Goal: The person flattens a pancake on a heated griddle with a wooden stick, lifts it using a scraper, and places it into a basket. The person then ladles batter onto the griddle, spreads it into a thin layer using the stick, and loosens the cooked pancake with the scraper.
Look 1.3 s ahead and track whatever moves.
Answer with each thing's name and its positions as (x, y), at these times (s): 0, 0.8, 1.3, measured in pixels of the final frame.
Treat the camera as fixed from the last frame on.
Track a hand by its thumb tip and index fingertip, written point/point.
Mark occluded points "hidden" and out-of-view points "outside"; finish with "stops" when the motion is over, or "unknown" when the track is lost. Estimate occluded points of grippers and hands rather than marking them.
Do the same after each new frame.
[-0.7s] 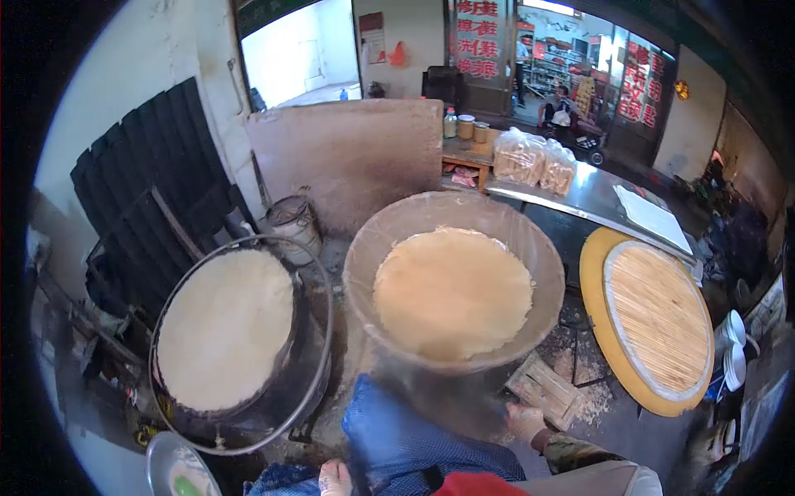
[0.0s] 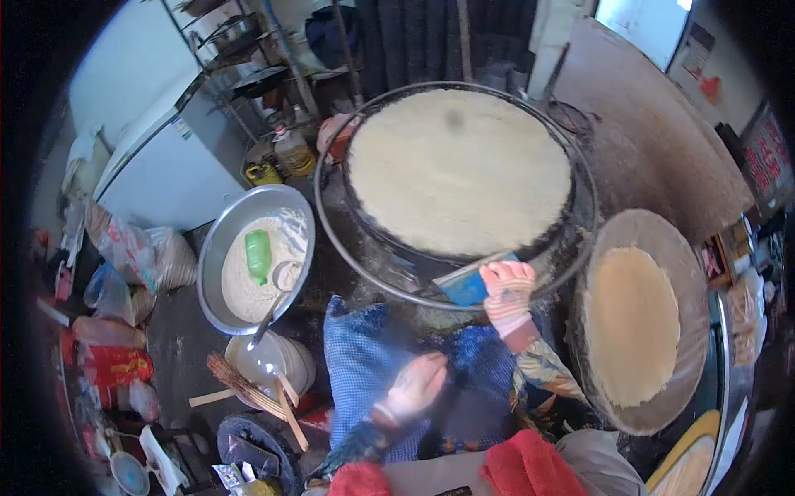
blue scraper with wooden edge: (470, 284) (473, 268) (461, 261)
round black griddle with metal ring: (457, 186) (448, 185) (440, 181)
left hand: (440, 373)/(442, 360) (326, 233)/(327, 228) (510, 386)/(509, 381)
right hand: (491, 286)/(483, 273) (490, 253)/(492, 256) (477, 251)/(478, 254)

